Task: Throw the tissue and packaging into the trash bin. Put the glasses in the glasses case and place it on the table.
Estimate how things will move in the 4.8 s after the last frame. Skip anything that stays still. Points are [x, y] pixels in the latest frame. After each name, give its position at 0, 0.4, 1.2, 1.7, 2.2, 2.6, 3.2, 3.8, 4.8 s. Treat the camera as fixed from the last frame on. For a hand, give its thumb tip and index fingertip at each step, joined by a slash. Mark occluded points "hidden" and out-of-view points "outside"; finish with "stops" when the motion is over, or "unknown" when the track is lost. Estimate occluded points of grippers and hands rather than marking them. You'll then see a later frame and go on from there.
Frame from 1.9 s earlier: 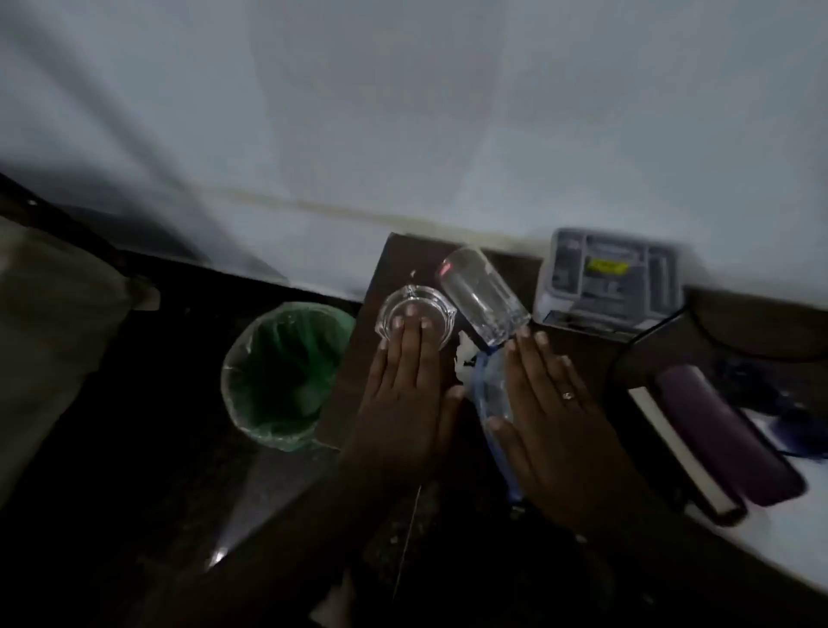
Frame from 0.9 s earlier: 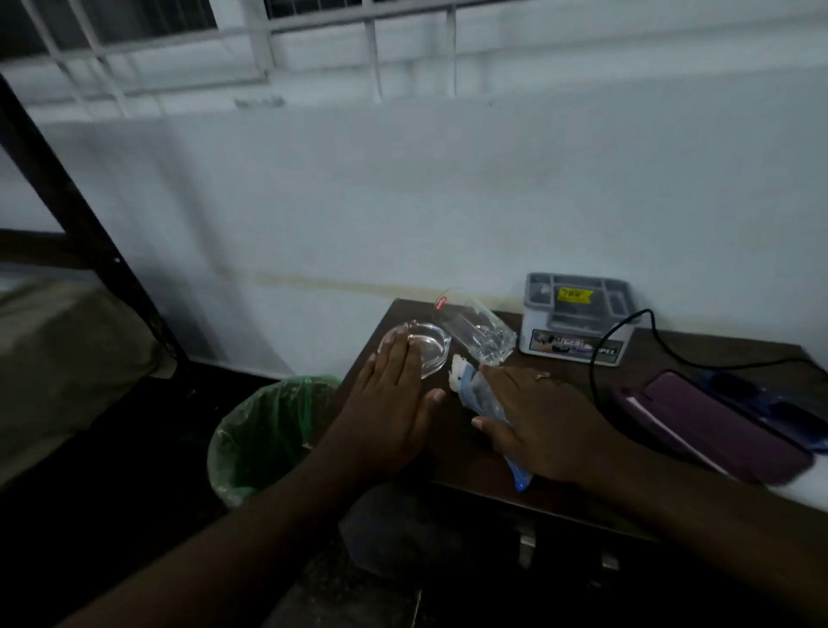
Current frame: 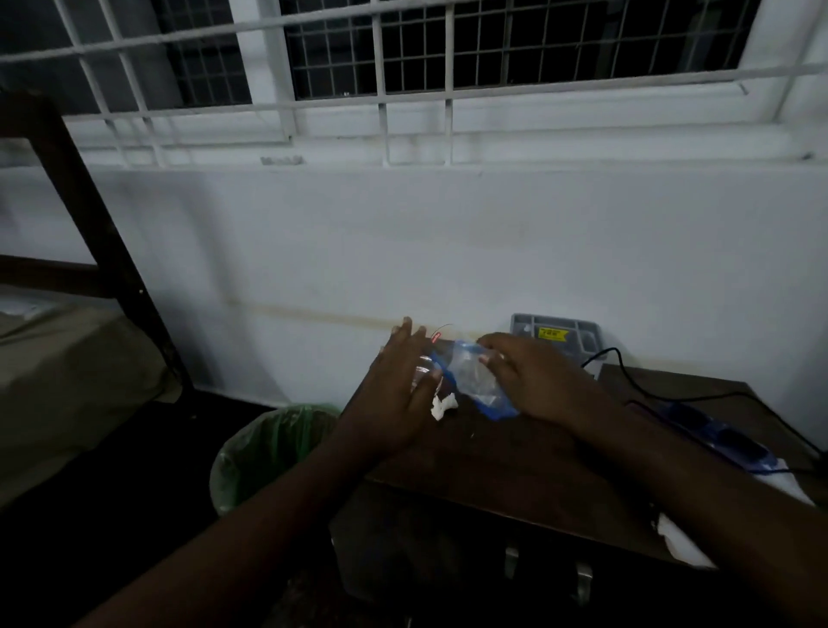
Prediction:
clear plastic bag with blue zip strip: [474, 379] [427, 351] [347, 351] [345, 368] [332, 379] [312, 379] [273, 473] hidden hidden
crumpled white tissue scraps: [444, 405] [444, 405] [394, 425] [407, 419] [411, 397] [415, 378] [293, 431] hidden hidden
left hand: [433, 373]/[425, 328] [454, 374]/[411, 301] [359, 356]/[337, 324] [355, 376]/[335, 339] [341, 387]/[322, 353] [321, 384]/[302, 362] [271, 409]/[282, 418] [353, 346]/[371, 357] [605, 429]/[591, 426]
right hand: [484, 353]/[474, 350] [418, 324]/[415, 337] [357, 446]/[385, 401] [379, 416]/[393, 402] [393, 397]/[429, 426] [396, 324]/[404, 369] [269, 374]/[275, 405] [344, 342]/[338, 368] [652, 431]/[666, 396]

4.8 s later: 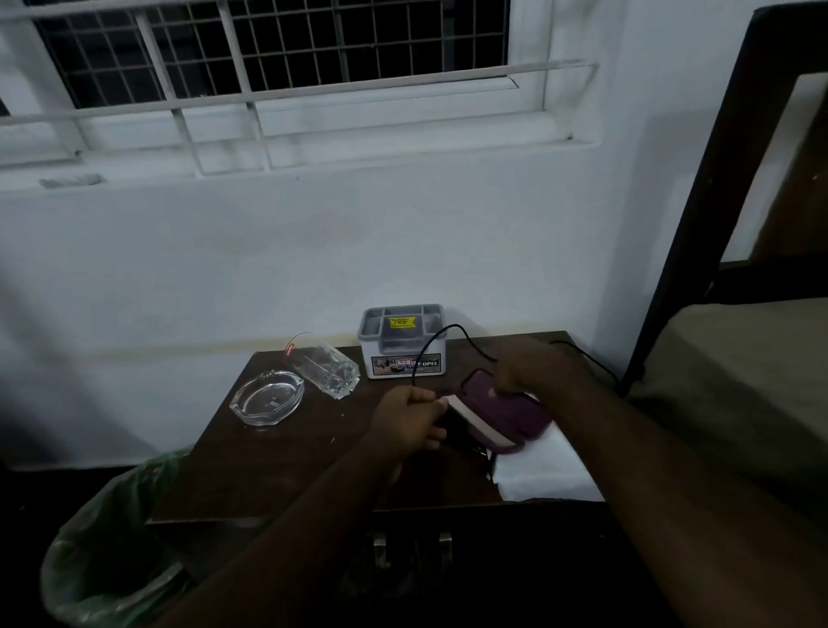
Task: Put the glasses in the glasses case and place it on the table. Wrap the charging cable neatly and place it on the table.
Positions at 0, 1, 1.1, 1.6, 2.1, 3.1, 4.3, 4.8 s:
maroon glasses case: [494, 414] [409, 391] [410, 393] [401, 386] [376, 395] [405, 400] [524, 372] [513, 344]
dark blue sunglasses: hidden [537, 382] [534, 381] [447, 338] [381, 405] hidden hidden hidden
black charging cable: [476, 347] [476, 347] [476, 347] [476, 347] [476, 347] [476, 347] [495, 355] [514, 314]
left hand: [445, 402]/[435, 402] [367, 376]/[388, 386] [369, 376]/[391, 385] [355, 374]/[381, 379] [351, 379]/[385, 385] [373, 389]/[379, 388] [451, 394]/[447, 372] [484, 291]/[498, 222]
right hand: [489, 392]/[500, 358] [524, 368]/[543, 364] [526, 369]/[532, 365] [452, 337]/[452, 331] [391, 401]/[382, 392] [430, 387]/[437, 376] [540, 394]/[556, 364] [497, 372]/[533, 344]

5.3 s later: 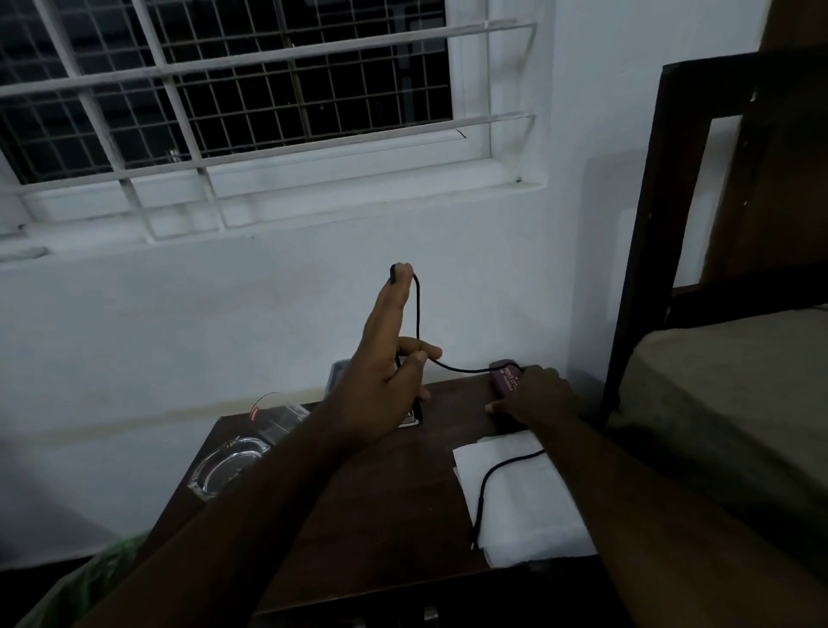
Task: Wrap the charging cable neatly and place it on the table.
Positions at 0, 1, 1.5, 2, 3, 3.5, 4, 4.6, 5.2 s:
black charging cable: [446, 366] [305, 314] [236, 341] [296, 321] [298, 322] [301, 350] [203, 379] [280, 393] [284, 393]
left hand: [417, 352]/[406, 265] [320, 326]/[346, 320] [290, 271]/[312, 260] [335, 301]/[335, 323] [311, 244]/[323, 262] [340, 303]/[338, 339] [318, 314]/[340, 352] [333, 355]/[337, 376] [346, 350]/[338, 377]
right hand: [483, 409]/[530, 380] [364, 355]/[362, 350] [335, 350]/[334, 358] [374, 292]/[359, 292] [369, 340]/[361, 361] [396, 283]/[387, 297] [325, 384]/[333, 391] [374, 350]/[343, 346] [357, 381]/[342, 359]

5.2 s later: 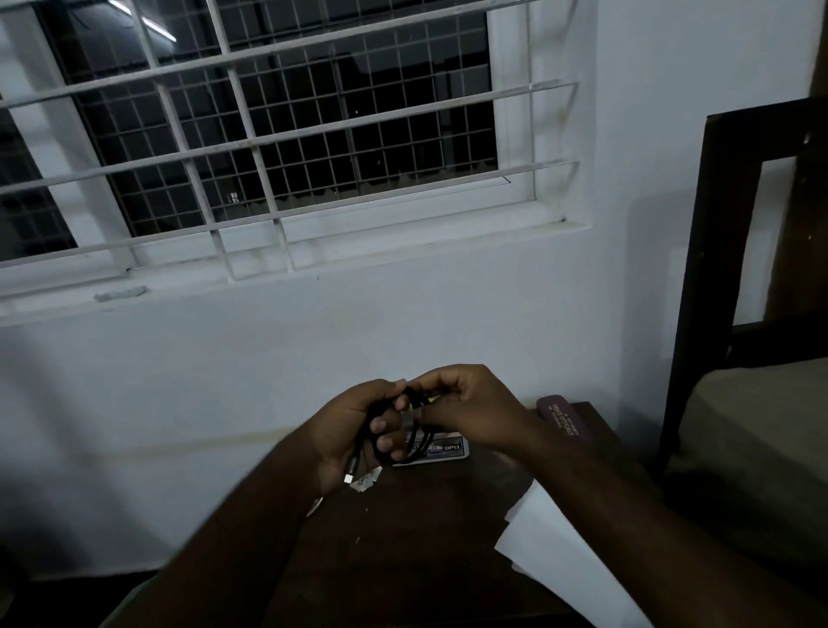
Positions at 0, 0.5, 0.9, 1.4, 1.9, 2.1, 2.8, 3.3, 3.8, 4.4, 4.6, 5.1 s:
black charging cable: [404, 425] [411, 393] [389, 423] [327, 512] [309, 547] [296, 535] [310, 542] [309, 528] [307, 539] [473, 460] [520, 450] [510, 437]
left hand: [407, 384]/[401, 409] [413, 353]/[406, 371] [389, 388]/[392, 398] [322, 479]/[332, 486] [303, 497]/[312, 504] [287, 493]/[301, 498] [295, 506]/[310, 498] [293, 496]/[312, 492] [288, 502]/[295, 483] [456, 470]/[444, 472] [502, 464]/[496, 454] [495, 460]/[507, 447]
right hand: [416, 413]/[402, 393] [421, 377]/[416, 367] [396, 398]/[397, 385] [343, 493]/[335, 489] [335, 515]/[313, 508] [338, 486]/[320, 483] [302, 524]/[296, 534] [314, 516]/[309, 512] [319, 541]/[320, 521] [485, 461]/[497, 441] [535, 454]/[539, 446] [533, 434]/[519, 431]

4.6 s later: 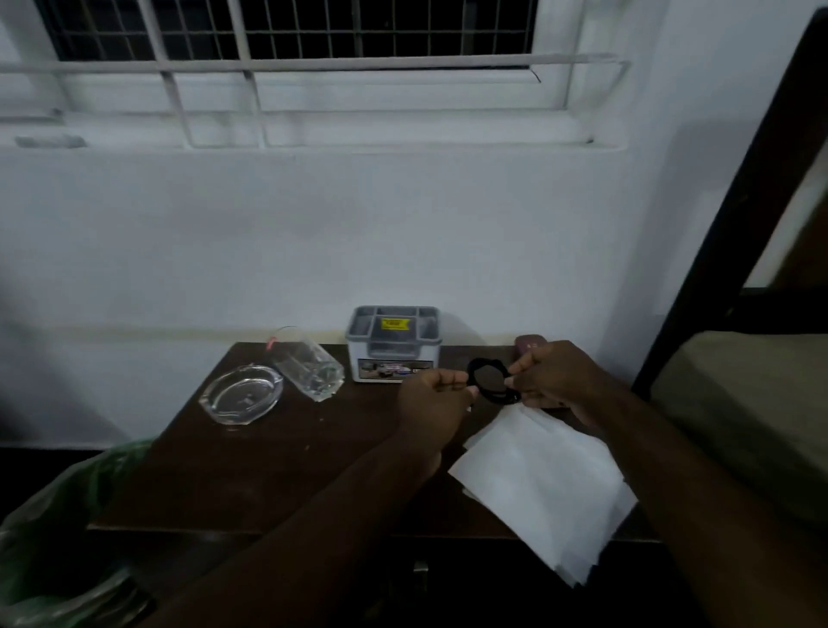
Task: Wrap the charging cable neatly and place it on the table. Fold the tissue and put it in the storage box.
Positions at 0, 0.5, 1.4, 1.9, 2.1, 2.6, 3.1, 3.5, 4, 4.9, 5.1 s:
black charging cable: [493, 381] [483, 369] hidden hidden [476, 364] stops
grey storage box with yellow sticker: [395, 343] [395, 343] [397, 351] [383, 417] [375, 421] [368, 430] stops
white tissue sheet: [543, 486] [543, 486] [543, 486] [543, 486] [543, 486] [546, 471] [540, 464] [538, 468] [538, 469] [527, 484] [517, 464]
left hand: [471, 393]/[467, 382] [464, 389]/[478, 378] [374, 353]/[373, 346] [359, 409]/[360, 391] [435, 441]/[433, 425] [522, 491]/[515, 458] [500, 485]/[517, 451] [502, 486]/[515, 450] [493, 486]/[501, 460] [482, 490]/[487, 466] [485, 485]/[484, 469]
right hand: [508, 387]/[513, 380] [507, 368]/[494, 363] [429, 358]/[415, 336] [429, 418]/[411, 383] [517, 382]/[507, 366] [555, 454]/[557, 428] [547, 452]/[556, 419] [539, 443]/[544, 422] [542, 436]/[537, 413] [497, 461]/[513, 439] [506, 436]/[510, 424]

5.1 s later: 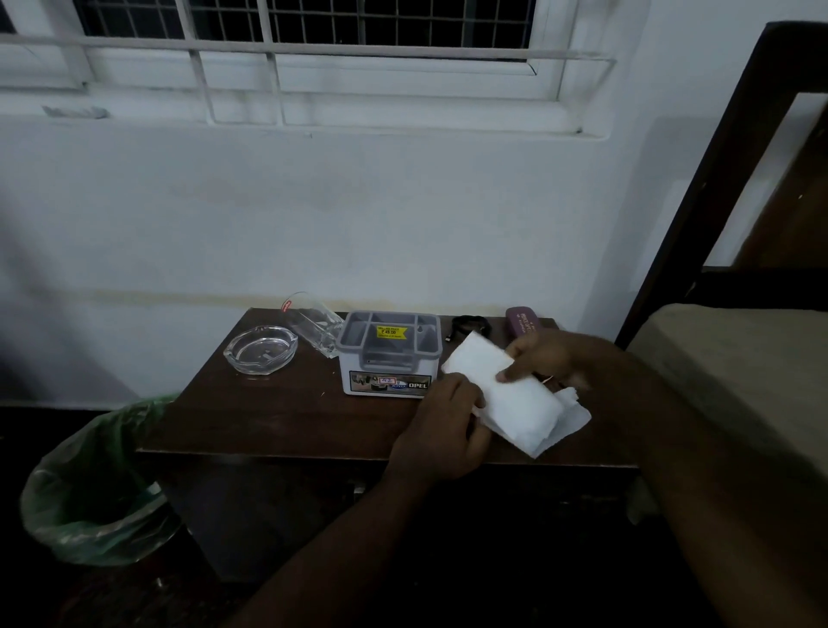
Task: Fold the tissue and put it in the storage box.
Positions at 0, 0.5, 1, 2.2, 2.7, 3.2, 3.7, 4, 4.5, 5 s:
white tissue sheet: [505, 391] [442, 275] [459, 267] [433, 309] stops
white tissue sheet: [565, 414] [565, 414] [565, 414] [565, 414] [518, 402] [519, 409] [518, 408] [517, 406] [518, 399] [511, 398]
left hand: [477, 420]/[477, 407] [451, 321]/[463, 305] [429, 337]/[449, 303] [493, 380]/[481, 319] [496, 425]/[491, 409] [490, 423]/[492, 409] [491, 422]/[491, 407] [491, 422]/[492, 407] [491, 423]/[491, 408] [482, 424]/[485, 399]
right hand: [496, 382]/[500, 375] [452, 282]/[453, 278] [443, 286]/[460, 257] [496, 274]/[510, 291] [529, 390]/[549, 386] [518, 401]/[526, 379] [511, 398]/[515, 373] [504, 400]/[512, 379] [521, 390]/[533, 366] [493, 373]/[502, 362]

